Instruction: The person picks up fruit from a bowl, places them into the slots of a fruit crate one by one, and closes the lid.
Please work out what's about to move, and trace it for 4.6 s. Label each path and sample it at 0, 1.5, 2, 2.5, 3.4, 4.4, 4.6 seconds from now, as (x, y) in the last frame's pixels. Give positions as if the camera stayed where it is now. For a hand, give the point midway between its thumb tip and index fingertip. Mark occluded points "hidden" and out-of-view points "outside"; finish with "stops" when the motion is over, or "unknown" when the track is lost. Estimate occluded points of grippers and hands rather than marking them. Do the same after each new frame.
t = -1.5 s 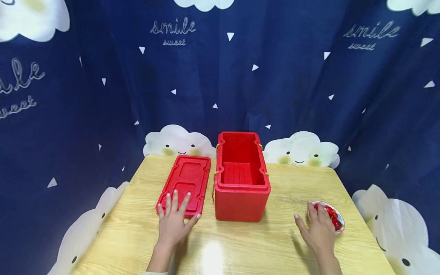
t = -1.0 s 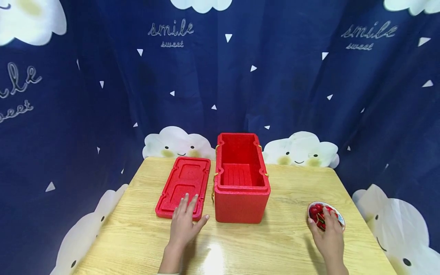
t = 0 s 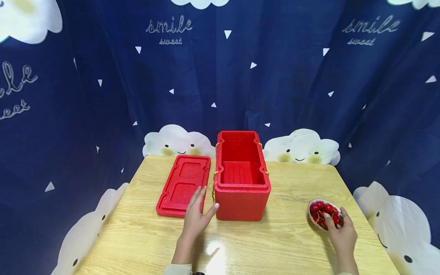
red cherry: (336, 217) (335, 214) (333, 213) (333, 211) (328, 201) (305, 172) (301, 167)
left hand: (214, 195) (226, 179) stops
right hand: (337, 211) (333, 207) (330, 208) (332, 208) (329, 198) (307, 170) (303, 166)

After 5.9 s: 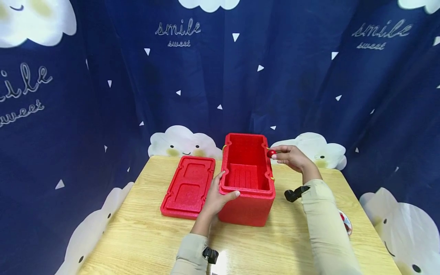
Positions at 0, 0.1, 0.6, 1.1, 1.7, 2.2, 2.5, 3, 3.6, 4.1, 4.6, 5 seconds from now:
red cherry: (272, 153) (269, 153) (257, 154) (248, 157) (249, 166) stops
right hand: (272, 153) (270, 152) (257, 154) (247, 160) (248, 160) (265, 159) (272, 163) (284, 173) (298, 189) (309, 200) (324, 208) (332, 213)

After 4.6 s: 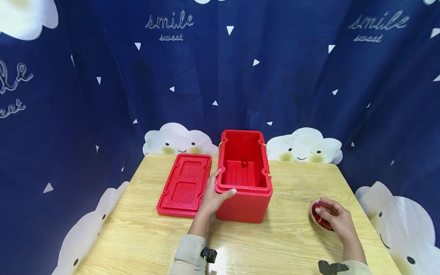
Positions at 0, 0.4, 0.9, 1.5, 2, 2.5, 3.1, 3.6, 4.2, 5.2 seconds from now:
dark red cherry: hidden hidden hidden (327, 213) (326, 213) (325, 213) (323, 203) (315, 191) (303, 178) (280, 157)
right hand: (321, 204) (329, 209) (329, 209) (321, 209) (320, 209) (320, 209) (326, 205) (319, 192) (306, 179) (282, 158)

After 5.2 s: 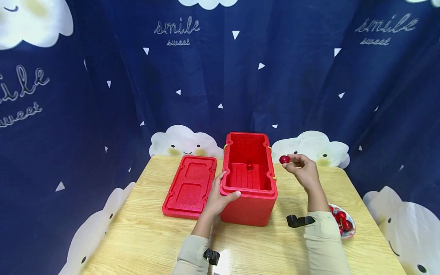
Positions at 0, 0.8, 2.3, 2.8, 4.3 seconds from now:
dark red cherry: (285, 160) (265, 157) (252, 162) hidden hidden
right hand: (287, 160) (267, 159) (253, 163) (250, 162) (290, 177)

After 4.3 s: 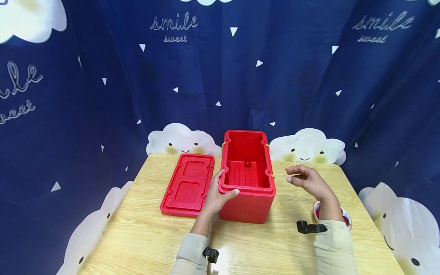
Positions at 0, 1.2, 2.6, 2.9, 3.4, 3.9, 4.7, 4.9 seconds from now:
right hand: (288, 175) (315, 199) (338, 214) (343, 213) (344, 215) stops

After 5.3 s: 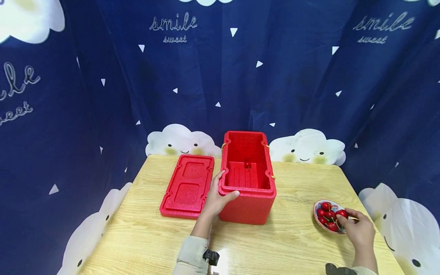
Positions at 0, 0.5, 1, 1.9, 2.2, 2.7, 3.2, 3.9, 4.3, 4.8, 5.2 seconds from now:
red cherry: (342, 215) (330, 201) (310, 187) (280, 172) (272, 168) (265, 165) (256, 163) (247, 166) hidden hidden hidden
right hand: (344, 213) (330, 199) (312, 186) (282, 171) (273, 168) (266, 165) (255, 163) (247, 167) (258, 166) (279, 171) (290, 179)

